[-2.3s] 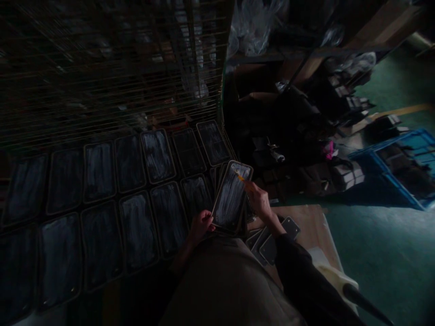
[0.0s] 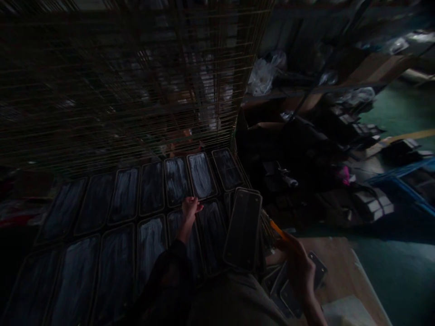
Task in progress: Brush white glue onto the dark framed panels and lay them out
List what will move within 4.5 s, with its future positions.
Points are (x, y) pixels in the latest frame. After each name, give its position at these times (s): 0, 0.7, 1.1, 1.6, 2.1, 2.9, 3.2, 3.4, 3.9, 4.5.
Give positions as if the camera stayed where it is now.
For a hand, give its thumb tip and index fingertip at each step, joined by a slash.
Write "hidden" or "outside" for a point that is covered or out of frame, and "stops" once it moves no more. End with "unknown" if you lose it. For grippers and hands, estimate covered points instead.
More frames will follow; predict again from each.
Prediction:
orange-handled glue brush: (279, 231) (264, 216) (254, 271) (260, 204) (252, 225) (242, 265) (258, 246) (251, 227) (254, 239) (259, 276)
left hand: (198, 199)/(195, 200) (231, 253)/(225, 259) (231, 253)/(226, 258) (231, 254)/(226, 259) (229, 255)/(224, 259) stops
right hand: (288, 248)/(285, 235) (266, 225)/(261, 219) (263, 276)/(254, 271) (264, 206)/(259, 202) (259, 230)/(252, 224) (253, 275)/(246, 267) (267, 254)/(262, 248) (259, 237)/(254, 229) (261, 240)/(254, 237) (271, 279)/(264, 277)

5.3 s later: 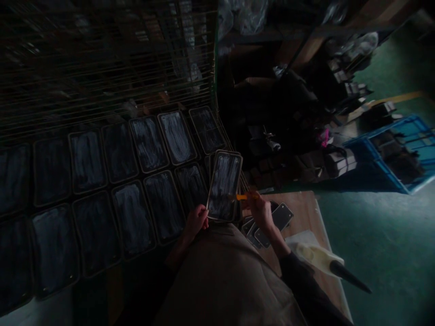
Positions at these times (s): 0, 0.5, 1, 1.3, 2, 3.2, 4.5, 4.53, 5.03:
orange-handled glue brush: (242, 197) (241, 188) (235, 161) (245, 178) (270, 182) (292, 249) (320, 270) (319, 268) (317, 262)
dark framed panel: (225, 186) (225, 187) (225, 188) (226, 189) (218, 119) (204, 128) stops
dark framed panel: hidden hidden hidden hidden (225, 182) (223, 185) (232, 187) stops
left hand: (210, 210)/(208, 213) (211, 210)/(208, 213) (212, 208)/(209, 212) (209, 207)/(211, 210) (202, 137)/(204, 134) (218, 187)/(213, 181) (224, 208)/(215, 200) (224, 209)/(216, 201) (227, 216)/(217, 210)
right hand: (249, 195)/(246, 193) (247, 189)/(244, 186) (239, 169)/(234, 164) (253, 181)/(251, 176) (275, 195)/(276, 187) (299, 255)/(297, 252) (324, 273)/(318, 268) (324, 271)/(318, 266) (318, 261)/(312, 257)

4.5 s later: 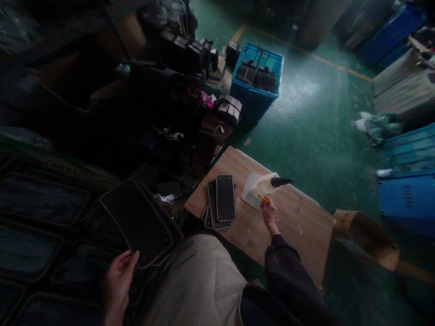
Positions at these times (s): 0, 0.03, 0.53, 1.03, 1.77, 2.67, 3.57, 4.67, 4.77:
orange-handled glue brush: (264, 198) (263, 197) (262, 193) (261, 198) (269, 203) (153, 201) (129, 230) (116, 237) (125, 257)
dark framed panel: (136, 223) (136, 223) (138, 221) (137, 221) (139, 221) (144, 220) (143, 220) (145, 217) (147, 217)
left hand: (140, 252)/(132, 251) (142, 253)/(133, 252) (147, 257)/(139, 260) (147, 258)/(141, 259) (146, 259)/(141, 261) (137, 261)/(140, 263) (134, 264)/(137, 266) (136, 263)/(138, 266) (138, 262)/(138, 265)
right hand: (265, 199)/(264, 197) (264, 197)/(263, 196) (261, 192)/(260, 192) (262, 200)/(262, 198) (270, 197)/(268, 198) (164, 203)/(162, 196) (134, 234)/(133, 229) (121, 240)/(123, 237) (129, 259)/(130, 256)

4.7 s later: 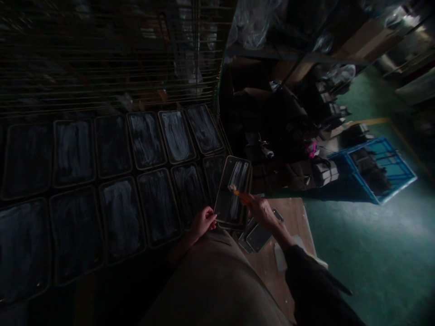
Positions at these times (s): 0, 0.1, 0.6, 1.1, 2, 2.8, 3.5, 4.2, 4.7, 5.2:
orange-handled glue brush: (240, 195) (237, 211) (240, 178) (236, 171) (233, 218) (257, 209) (251, 170) (262, 186) (254, 180) (275, 189)
dark framed panel: (232, 190) (233, 191) (233, 191) (232, 190) (232, 190) (233, 191) (233, 192) (234, 192) (234, 191) (241, 183)
left hand: (219, 214)/(213, 215) (218, 214)/(214, 215) (218, 214)/(213, 215) (217, 214)/(213, 215) (216, 214)/(213, 215) (218, 215)/(214, 216) (220, 217)/(216, 214) (221, 217)/(219, 210) (220, 217)/(219, 211) (227, 201)/(228, 186)
right hand: (245, 201)/(239, 198) (243, 216)/(237, 213) (246, 180)/(242, 178) (241, 177)/(236, 172) (245, 219)/(239, 217) (267, 211)/(260, 207) (253, 178)/(248, 173) (268, 194)/(264, 187) (258, 187)/(253, 181) (282, 199)/(277, 192)

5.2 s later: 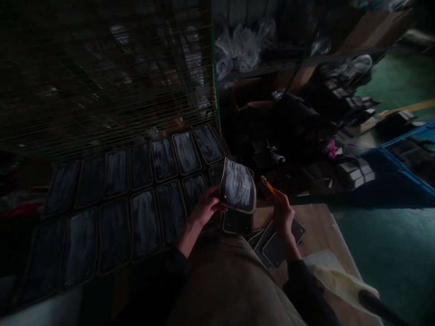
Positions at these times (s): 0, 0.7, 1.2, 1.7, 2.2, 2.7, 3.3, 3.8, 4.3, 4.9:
orange-handled glue brush: (271, 188) (261, 191) (253, 182) (247, 190) (246, 220) (238, 179) (241, 203) (252, 197) (253, 213) (256, 211)
dark framed panel: (237, 186) (199, 200) stops
dark framed panel: (238, 219) (238, 219) (238, 219) (226, 197) (226, 195) (224, 193) (225, 193) (224, 194) (227, 194) (230, 194)
left hand: (220, 199)/(222, 187) (194, 231)/(191, 226) (215, 240)/(212, 241) (227, 229)/(229, 235) (230, 230)/(229, 234) (230, 230)/(229, 236) stops
right hand: (277, 198)/(274, 191) (266, 198)/(265, 192) (258, 191)/(254, 184) (251, 198)/(247, 193) (252, 215)/(248, 218) (240, 186)/(237, 183) (248, 200)/(245, 202) (259, 195)/(256, 197) (261, 217)/(256, 213) (261, 208)/(260, 212)

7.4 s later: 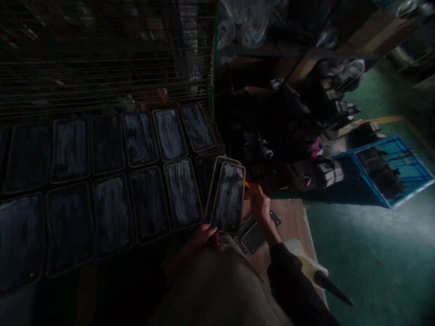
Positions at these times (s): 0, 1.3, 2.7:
orange-handled glue brush: (247, 185) (237, 195) (254, 179)
right hand: (252, 191)/(250, 186) (246, 194)/(243, 194) (261, 184)/(258, 181)

